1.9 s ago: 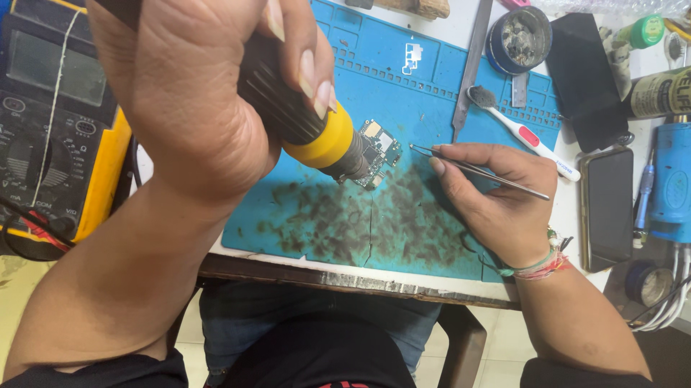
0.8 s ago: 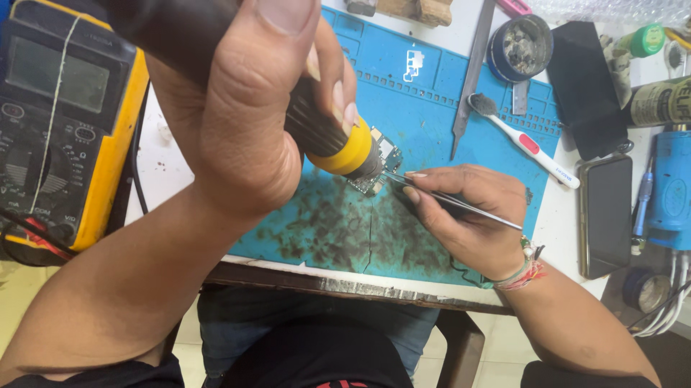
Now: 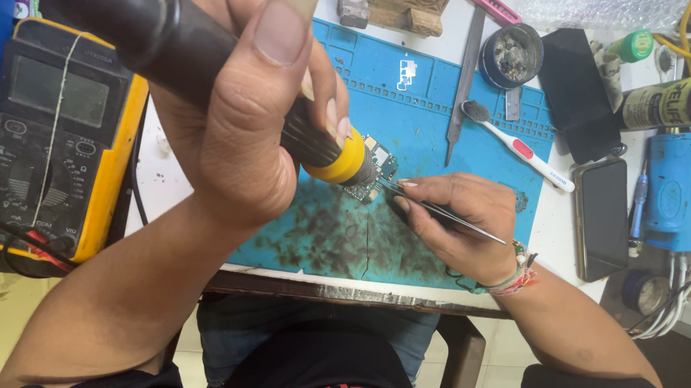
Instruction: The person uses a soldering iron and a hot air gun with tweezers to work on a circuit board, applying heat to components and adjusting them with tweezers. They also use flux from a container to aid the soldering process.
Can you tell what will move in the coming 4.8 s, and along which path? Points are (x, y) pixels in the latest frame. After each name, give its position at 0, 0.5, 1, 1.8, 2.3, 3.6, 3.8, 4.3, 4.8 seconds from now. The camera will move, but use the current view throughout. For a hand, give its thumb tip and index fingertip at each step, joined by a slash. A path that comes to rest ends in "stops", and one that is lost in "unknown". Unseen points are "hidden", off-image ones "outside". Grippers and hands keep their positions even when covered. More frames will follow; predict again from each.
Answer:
black hot air gun with yellow collar: (197, 56) (195, 59) (196, 68) (197, 67) (202, 68) (199, 77) (195, 79) (226, 91) (237, 86)
metal tweezers: (443, 212) (444, 213) (453, 205) (452, 204) (451, 204) (433, 193) (425, 200) (455, 196) (441, 208)
left hand: (280, 45)/(287, 82) (275, 46)/(283, 92) (278, 41)/(278, 88) (280, 38)/(280, 90) (282, 38)/(285, 88) (285, 55)/(287, 100) (292, 45)/(290, 100) (319, 69)/(315, 119) (329, 66)/(321, 116)
right hand: (407, 203)/(410, 188) (407, 204)/(412, 188) (412, 200)/(417, 191) (411, 201)/(415, 191) (412, 199)/(415, 190) (412, 196)/(404, 170) (396, 203)/(393, 179) (436, 199)/(440, 159) (415, 203)/(416, 181)

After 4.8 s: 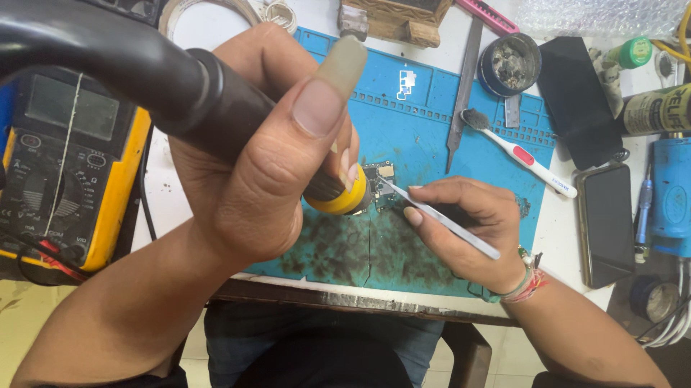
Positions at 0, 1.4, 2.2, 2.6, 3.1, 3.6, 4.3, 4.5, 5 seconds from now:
right hand: (414, 213)/(414, 192) (412, 219)/(414, 209) stops

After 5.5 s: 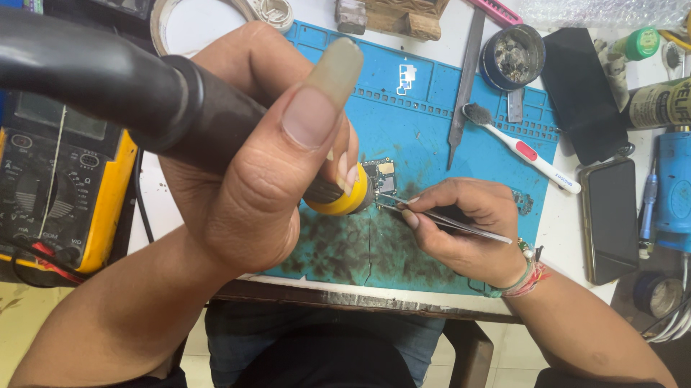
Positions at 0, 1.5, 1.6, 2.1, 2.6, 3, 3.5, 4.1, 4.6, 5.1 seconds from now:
black hot air gun with yellow collar: (214, 122) (210, 125) (210, 126) (210, 125) (187, 132) (200, 123) (207, 125) (213, 125) (216, 129) (208, 123)
metal tweezers: (445, 220) (445, 219) (445, 219) (444, 219) (465, 215) (489, 183) (501, 153) (490, 161) (449, 200) (466, 208)
left hand: (315, 100)/(313, 144) (313, 105)/(311, 148) (318, 106)/(311, 148) (313, 107)/(311, 146) (292, 114)/(289, 147) (307, 106)/(297, 160) (312, 108)/(297, 167) (320, 108)/(304, 167) (315, 113)/(305, 171) (315, 103)/(300, 162)
right hand: (413, 217)/(414, 207) (412, 215)/(417, 205) (412, 214)/(417, 204) (411, 215)/(417, 203) (428, 204)/(432, 196) (463, 172)/(467, 162) (471, 156)/(477, 135) (460, 164)/(462, 145) (445, 209)/(428, 195) (461, 211)/(444, 205)

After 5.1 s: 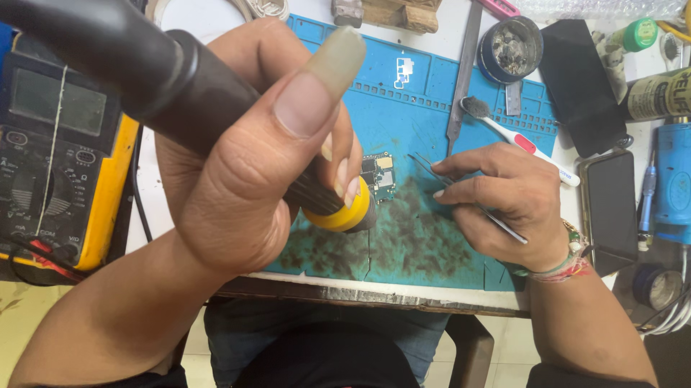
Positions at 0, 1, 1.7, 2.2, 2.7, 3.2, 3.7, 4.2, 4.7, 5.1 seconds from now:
black hot air gun with yellow collar: (207, 101) (180, 95) (131, 80) (184, 136) (48, 111) (69, 74) (100, 80) (114, 84) (138, 92) (139, 95)
metal tweezers: (468, 198) (486, 162) (472, 187) (413, 181) (420, 161) (447, 190) (439, 206) (451, 190) (475, 186) (495, 177)
small green circuit board: (371, 178) (371, 178) (371, 178) (361, 185) (348, 179) stops
left hand: (316, 80)/(301, 144) (288, 86)/(286, 139) (263, 62)/(266, 129) (180, 47)/(205, 111) (241, 60)/(222, 134) (242, 69)/(236, 144) (245, 72)/(246, 151) (247, 95)/(251, 156) (242, 109)/(258, 154) (246, 106)/(261, 151)
right hand: (462, 202)/(445, 195) (461, 169)/(461, 150) (452, 189)/(451, 173) (412, 205)/(403, 188) (398, 182)/(403, 153) (428, 194)/(430, 184) (409, 216)/(419, 204) (445, 185)/(449, 162) (449, 181)/(456, 158) (466, 175)/(465, 160)

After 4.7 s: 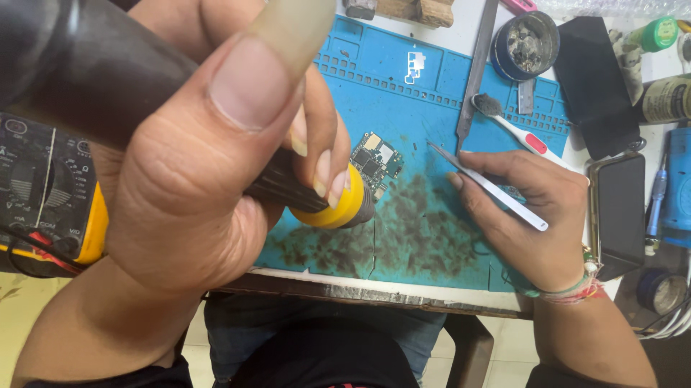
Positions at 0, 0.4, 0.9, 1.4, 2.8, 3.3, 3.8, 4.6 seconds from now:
black hot air gun with yellow collar: (127, 84) (129, 87) (120, 90) (124, 91) (75, 69) (172, 89) (184, 91) (184, 98)
metal tweezers: (488, 186) (510, 179) (488, 202) (493, 194) (467, 195) stops
left hand: (247, 107)/(263, 154) (251, 103)/(266, 151) (271, 86)/(274, 139) (264, 97)/(274, 145) (259, 80)/(261, 123) (282, 76)/(289, 125) (286, 90)/(301, 129) (298, 71)/(294, 123)
right hand: (460, 180)/(468, 157) (478, 175)/(478, 159) (445, 192)/(444, 182) (453, 184)/(456, 169) (437, 197)/(436, 183) stops

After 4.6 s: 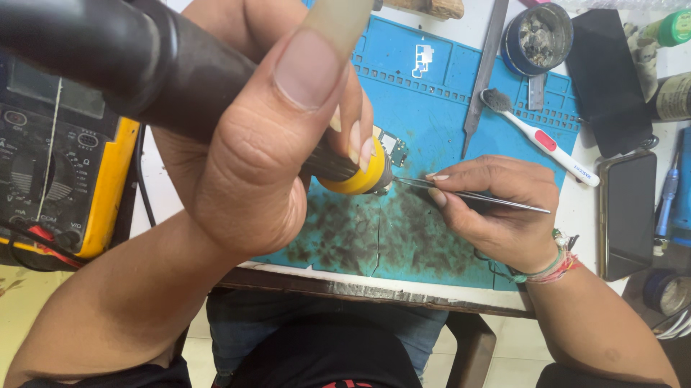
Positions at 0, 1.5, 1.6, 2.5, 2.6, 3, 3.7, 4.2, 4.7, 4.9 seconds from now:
black hot air gun with yellow collar: (199, 82) (198, 84) (197, 84) (203, 88) (204, 87) (203, 89) (213, 101) (213, 97) (208, 98) (205, 99)
left hand: (314, 56)/(306, 111) (309, 72)/(313, 116) (312, 73)/(314, 117) (313, 90)/(311, 128) (310, 89)/(308, 127) (300, 86)/(301, 124) (318, 96)/(313, 129) (318, 93)/(305, 131) (314, 96)/(301, 133) (310, 98)/(305, 128)

